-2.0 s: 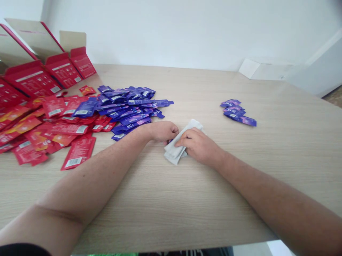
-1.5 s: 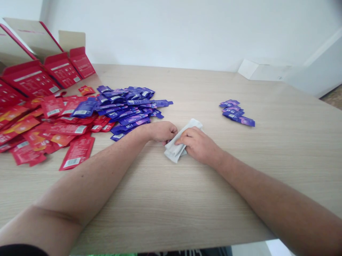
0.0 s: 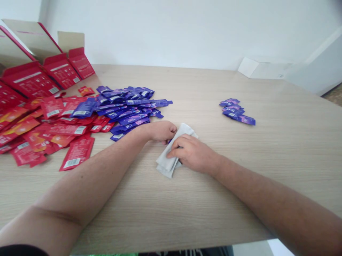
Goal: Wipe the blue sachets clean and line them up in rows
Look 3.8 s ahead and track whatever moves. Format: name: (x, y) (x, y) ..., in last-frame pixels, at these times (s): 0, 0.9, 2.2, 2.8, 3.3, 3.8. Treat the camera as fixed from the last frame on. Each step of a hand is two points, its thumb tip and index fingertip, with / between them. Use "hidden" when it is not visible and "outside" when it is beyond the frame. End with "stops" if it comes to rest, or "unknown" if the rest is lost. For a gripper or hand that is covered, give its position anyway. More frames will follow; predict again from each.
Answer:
folded white wipe: (174, 151) (182, 139) (178, 146) (185, 135) (179, 141) (187, 134)
blue sachet: (170, 142) (169, 154) (170, 142) (174, 149) (179, 130) hidden
left hand: (174, 139)/(173, 142) (174, 139)/(173, 141) (174, 139)/(173, 141) (175, 138)/(173, 141) (174, 137)/(173, 141) (133, 96)/(131, 100)
right hand: (178, 152)/(170, 154) (187, 143)/(177, 144) (180, 151)/(172, 153) (188, 140)/(178, 140) (185, 145)/(175, 146) (196, 132)/(187, 129)

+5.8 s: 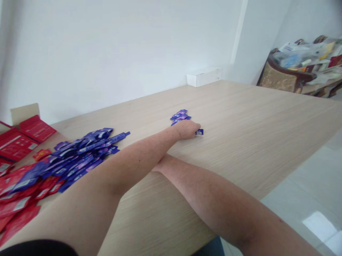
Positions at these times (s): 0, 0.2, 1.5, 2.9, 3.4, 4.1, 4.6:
folded white wipe: hidden (163, 148) (147, 152) (123, 188) (128, 177) (128, 177) (123, 192)
blue sachet: (199, 132) (188, 125) (137, 185) (119, 189) (123, 194) (124, 195) (119, 191)
left hand: (194, 132)/(195, 131) (184, 129)/(186, 126) (136, 185)/(135, 179) (125, 179)/(126, 183) stops

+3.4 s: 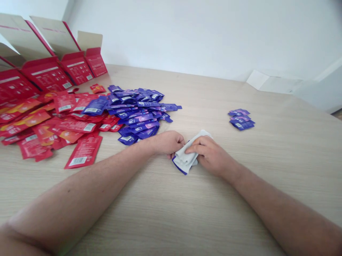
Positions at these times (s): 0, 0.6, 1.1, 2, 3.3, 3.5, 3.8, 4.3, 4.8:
folded white wipe: (191, 151) (191, 151) (184, 163) (186, 158) (185, 159) (190, 152) (190, 152) (186, 159) (189, 154)
blue sachet: (178, 164) (178, 165) (174, 159) (173, 157) (173, 157) (175, 162) (176, 163) (173, 157) (173, 160)

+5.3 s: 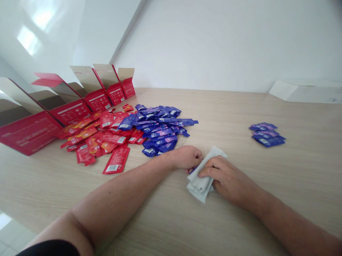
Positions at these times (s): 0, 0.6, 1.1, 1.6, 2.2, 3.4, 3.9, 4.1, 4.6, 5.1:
folded white wipe: (205, 174) (203, 177) (209, 168) (203, 178) (204, 176) (214, 160) (229, 145) (227, 145) (222, 152) (201, 176)
blue sachet: (192, 171) (192, 172) (193, 175) (192, 172) (192, 172) (202, 174) (216, 163) (205, 169) (201, 171) (190, 168)
left hand: (199, 166)/(200, 169) (200, 165)/(200, 169) (200, 166)/(200, 169) (200, 165)/(200, 169) (201, 165)/(200, 169) (201, 163)/(200, 166) (212, 169)/(206, 167) (209, 176)/(200, 162) (201, 165)/(195, 166) (197, 163)/(198, 166)
right hand: (214, 176)/(201, 177) (213, 177)/(200, 179) (214, 173)/(202, 172) (212, 178)/(199, 179) (212, 177)/(200, 178) (221, 163)/(208, 161) (236, 149)/(228, 142) (236, 149)/(227, 143) (230, 152)/(221, 147) (206, 177)/(197, 179)

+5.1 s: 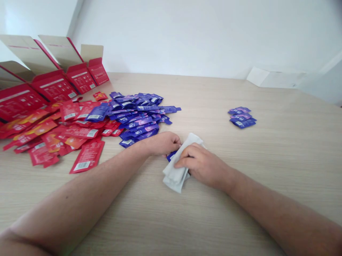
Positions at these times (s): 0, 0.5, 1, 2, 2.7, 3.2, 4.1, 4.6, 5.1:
folded white wipe: (181, 162) (188, 151) (180, 162) (183, 164) (191, 154) (184, 156) (191, 148) (181, 161) (187, 151)
blue sachet: (171, 156) (174, 163) (171, 157) (172, 158) (176, 157) (170, 155) (178, 162) (170, 155) (170, 157)
right hand: (186, 163)/(177, 166) (190, 156)/(179, 156) (186, 163)/(176, 163) (191, 163)/(179, 168) (197, 158)/(184, 161) (191, 158)/(179, 160) (195, 153)/(183, 152) (188, 161)/(177, 162) (189, 157)/(177, 157)

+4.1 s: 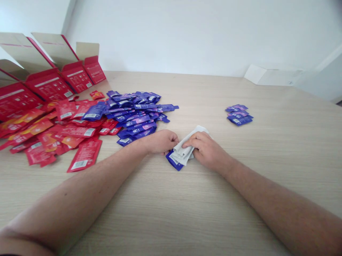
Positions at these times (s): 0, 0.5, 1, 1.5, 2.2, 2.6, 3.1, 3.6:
folded white wipe: (188, 146) (179, 158) (184, 149) (181, 157) (183, 156) (190, 142) stops
blue sachet: (175, 160) (168, 153) (167, 155) (170, 154) (172, 153) (176, 156) (138, 96) hidden
left hand: (178, 147)/(176, 151) (179, 148)/(177, 152) (179, 147)/(176, 151) (178, 148)/(176, 152) (179, 146)/(177, 150) (176, 145)/(175, 149) (138, 105)/(138, 107) (142, 117)/(141, 119)
right hand: (192, 150)/(181, 150) (185, 158)/(175, 159) (187, 155)/(174, 155) (190, 155)/(179, 158) (192, 155)/(181, 157) (198, 145)/(188, 142) (202, 139)/(193, 136) (201, 140)/(191, 137)

